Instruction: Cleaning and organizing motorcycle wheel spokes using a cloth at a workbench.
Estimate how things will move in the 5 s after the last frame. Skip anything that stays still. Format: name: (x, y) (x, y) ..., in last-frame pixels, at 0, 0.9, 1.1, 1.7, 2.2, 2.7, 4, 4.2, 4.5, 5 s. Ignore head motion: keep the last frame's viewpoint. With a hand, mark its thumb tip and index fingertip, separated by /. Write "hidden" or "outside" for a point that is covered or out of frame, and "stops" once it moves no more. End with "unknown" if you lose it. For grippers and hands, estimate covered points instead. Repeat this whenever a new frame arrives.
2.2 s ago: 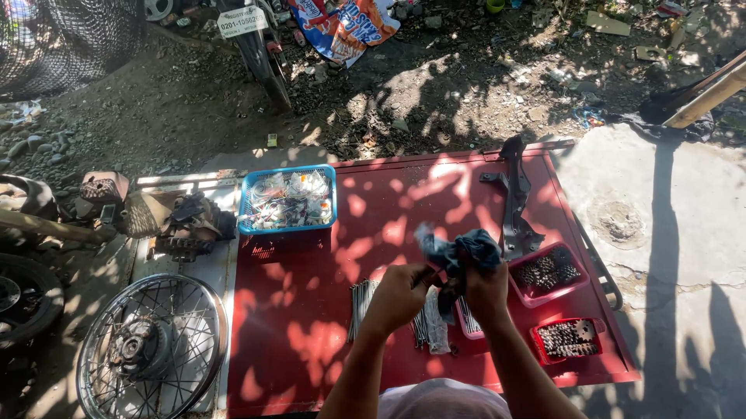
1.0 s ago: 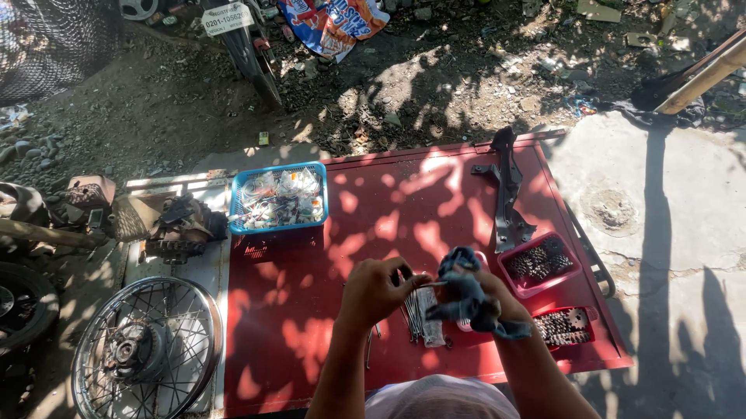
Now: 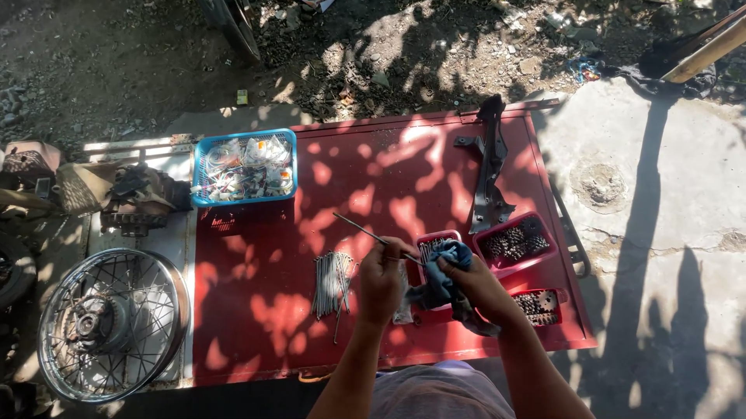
blue cleaning cloth: (446, 274) (447, 299) (451, 304) (428, 324) (396, 331) (396, 326) (435, 305) (442, 307) stops
metal wheel spoke: (378, 237) (436, 266) (436, 280) (402, 285) (380, 288) (373, 290) (355, 296) stops
left hand: (396, 242)/(413, 253) (431, 263)/(443, 277) (444, 286)/(446, 292) (415, 301)/(425, 310) (380, 310)/(383, 308) (385, 296)/(386, 299) (418, 298)/(427, 294) (422, 304)/(431, 287) (425, 298)/(434, 293) (424, 293)/(423, 289)
right hand: (439, 267)/(437, 267) (441, 301)/(437, 296) (450, 308)/(447, 307) (421, 303)/(421, 302) (393, 310)/(392, 306) (392, 306)/(390, 312) (425, 283)/(419, 280) (435, 281)/(426, 277) stops

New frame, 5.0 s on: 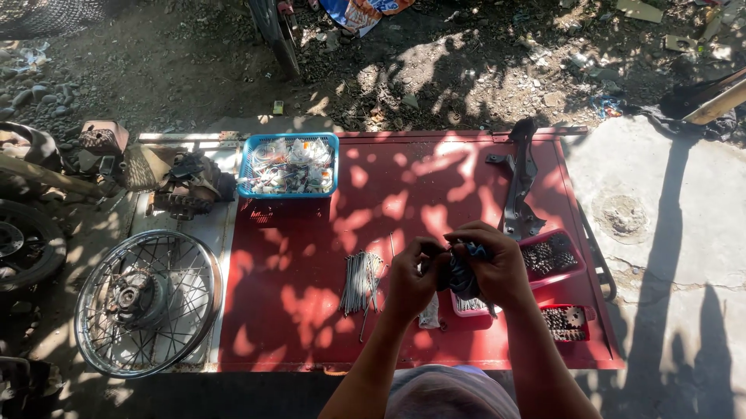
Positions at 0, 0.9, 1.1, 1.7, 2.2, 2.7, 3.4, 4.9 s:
blue cleaning cloth: (464, 268) (449, 262) (449, 263) (444, 260) (448, 258) (449, 258) (449, 257) hidden
left hand: (445, 258)/(445, 255) (433, 246)/(441, 253) (437, 244)/(442, 246) (429, 236)/(434, 255) (435, 241)/(436, 246) (434, 242)/(438, 245) (440, 243)/(439, 238) (427, 237)/(436, 241)
right hand: (455, 246)/(448, 242) (443, 241)/(438, 235) (443, 240)/(436, 233) (439, 235)/(432, 231) (444, 231)/(432, 228) stops

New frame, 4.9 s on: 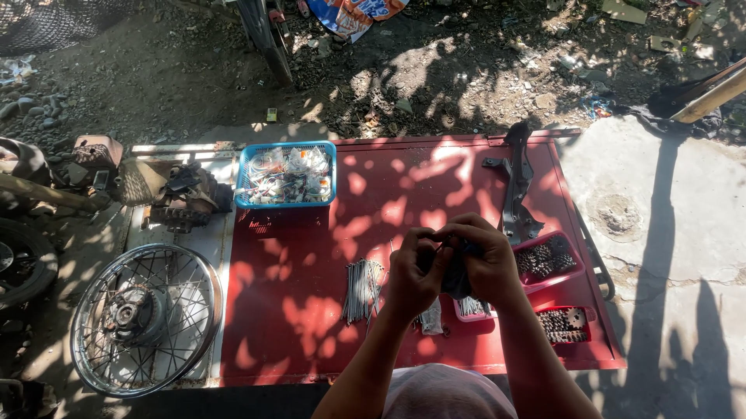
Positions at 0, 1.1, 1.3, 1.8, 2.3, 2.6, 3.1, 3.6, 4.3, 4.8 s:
blue cleaning cloth: hidden (415, 276) (410, 278) (411, 281) (434, 286) (441, 285) (492, 235) (458, 234) (449, 247) (456, 253)
metal wheel spoke: hidden hidden hidden (403, 265) (424, 265) (430, 264) (441, 261) (437, 261) (418, 256) (413, 267)
left hand: (436, 246)/(444, 250) (398, 257)/(401, 259) (395, 259)/(397, 266) (388, 256)/(401, 277) (408, 260)/(424, 274) (428, 263)/(434, 258) (442, 261)/(433, 264) (433, 264)/(428, 269) (404, 268)/(402, 274) (406, 270)/(402, 283)

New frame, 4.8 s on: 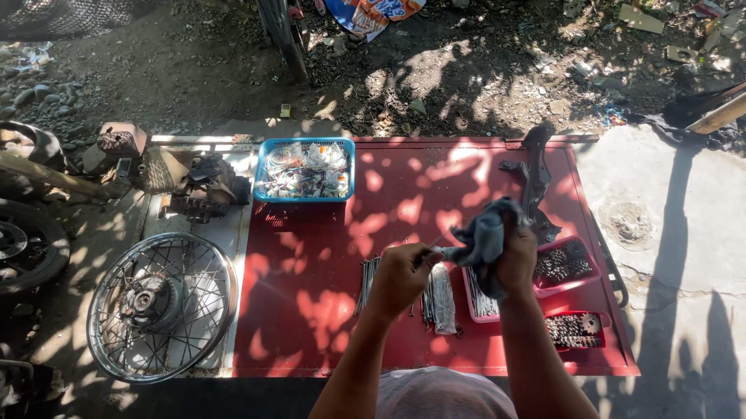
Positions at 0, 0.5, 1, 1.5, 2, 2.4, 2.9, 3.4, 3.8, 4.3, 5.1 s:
blue cleaning cloth: (487, 240) (453, 257) (461, 254) (477, 270) (463, 256) (420, 280) (418, 299) (451, 296) (486, 294) (497, 294) (500, 245)
metal wheel spoke: (443, 253) (435, 229) (450, 232) (462, 241) (431, 225) (410, 232) (406, 250) (422, 240) (465, 256) (485, 278) (481, 259)
left hand: (435, 256)/(430, 268) (438, 248)/(443, 266) (444, 255)/(447, 261) (459, 261)/(461, 263) (442, 258)/(443, 262) (411, 254)/(407, 257) (411, 268)/(414, 272) (435, 254)/(438, 259) (475, 268)/(473, 266) (487, 280)/(486, 281) (473, 260)/(477, 266)
right hand: (490, 211)/(474, 222) (442, 253)/(448, 258) (456, 259)/(461, 258) (482, 286)/(476, 256) (461, 277)/(457, 250) (429, 273)/(422, 253) (420, 285)/(412, 294) (458, 286)/(447, 265) (481, 282)/(480, 264) (493, 287)/(492, 283) (516, 238)/(511, 232)

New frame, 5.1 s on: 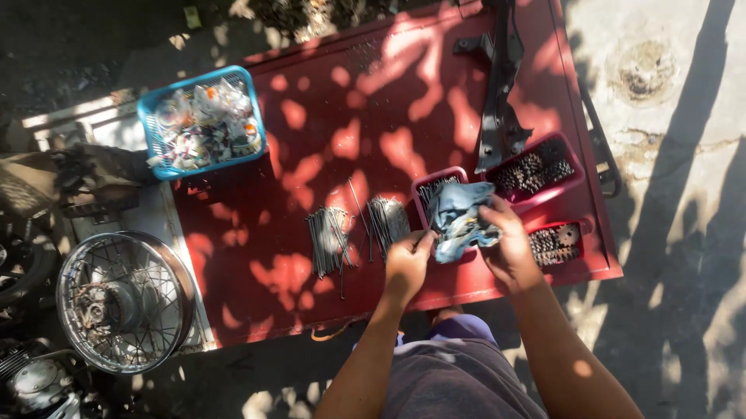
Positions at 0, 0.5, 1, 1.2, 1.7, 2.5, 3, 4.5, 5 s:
blue cleaning cloth: (462, 216) (466, 241) (420, 263) (413, 263) (356, 288) (508, 230) (374, 295) (403, 304) (438, 266)
metal wheel spoke: (439, 236) (421, 279) (377, 300) (360, 312) (322, 321) (328, 278) (334, 280) (343, 291) (404, 291)
left hand: (431, 238)/(437, 241) (398, 295)/(408, 303) (356, 331)/(357, 346) (330, 340)/(333, 359) (307, 348)/(297, 372) (297, 309)/(311, 315) (307, 295)/(336, 298) (304, 286)/(301, 283) (390, 310)/(373, 313)
right hand: (479, 210)/(478, 195) (461, 248)/(460, 231) (418, 266)/(412, 250) (423, 254)/(406, 245) (361, 274)/(348, 287) (535, 218)/(536, 215) (376, 288)/(364, 269) (399, 293)/(403, 307) (445, 241)/(439, 240)

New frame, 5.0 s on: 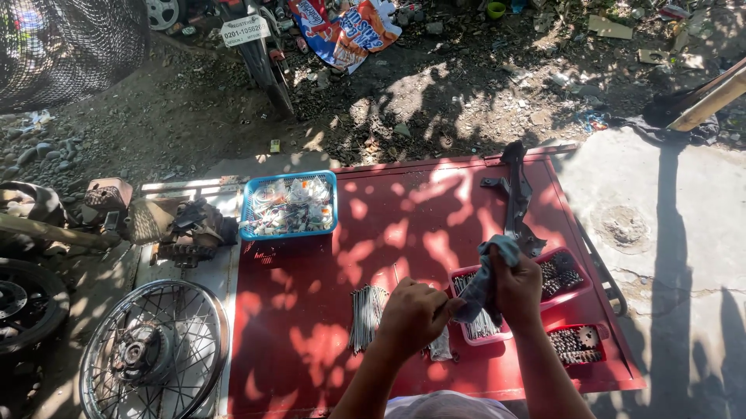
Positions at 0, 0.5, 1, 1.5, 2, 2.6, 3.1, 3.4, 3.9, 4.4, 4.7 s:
blue cleaning cloth: (487, 277) (471, 288) (465, 298) (469, 281) (459, 293) (450, 280) (498, 275) (475, 298) (562, 318) (513, 341) (500, 344)
metal wheel spoke: (462, 292) (451, 290) (424, 246) (446, 276) hidden hidden (457, 274) (485, 256) (518, 312) (497, 292) (487, 308)
left hand: (455, 299)/(438, 308) (460, 308)/(447, 269) (436, 276)/(430, 245) (434, 276)/(447, 284) (452, 312)/(453, 305) (438, 284)/(438, 290) (435, 289)/(437, 307) (448, 290)/(447, 314) (491, 314)/(500, 328) (498, 339)/(504, 338) (490, 347)/(482, 326)
right hand: (493, 253)/(486, 258) (462, 276)/(469, 272) (462, 276)/(473, 296) (465, 268)/(471, 290) (474, 268)/(469, 275) (454, 280)/(446, 276) (503, 258)/(499, 248) (473, 278)/(473, 279) (568, 301)/(579, 292) (498, 321)/(498, 320) (492, 323)/(498, 322)

